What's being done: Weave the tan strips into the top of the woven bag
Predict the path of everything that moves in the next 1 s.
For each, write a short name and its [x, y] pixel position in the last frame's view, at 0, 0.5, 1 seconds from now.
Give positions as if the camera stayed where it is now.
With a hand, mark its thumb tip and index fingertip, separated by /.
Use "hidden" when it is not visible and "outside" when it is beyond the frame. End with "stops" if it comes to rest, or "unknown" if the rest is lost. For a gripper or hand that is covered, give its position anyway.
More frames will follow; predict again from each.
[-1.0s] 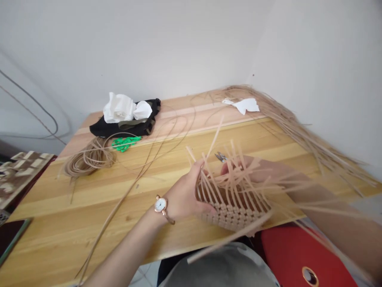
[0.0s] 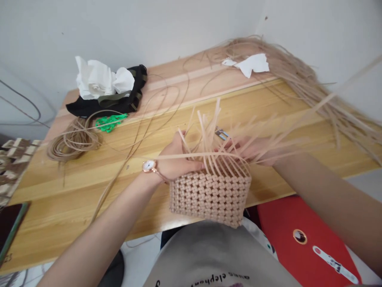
tan woven bag with loose strips: [210, 194] [190, 211] [187, 203]
left hand: [206, 165]/[190, 131] [180, 178]/[179, 154] [177, 190]/[186, 176]
right hand: [220, 163]/[215, 160] [203, 182]/[196, 176] [190, 188]/[188, 184]

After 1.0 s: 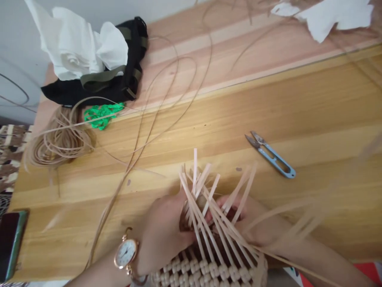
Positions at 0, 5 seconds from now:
tan woven bag with loose strips: [212, 269] outside
left hand: [195, 235]/[206, 207] [176, 242]/[195, 235]

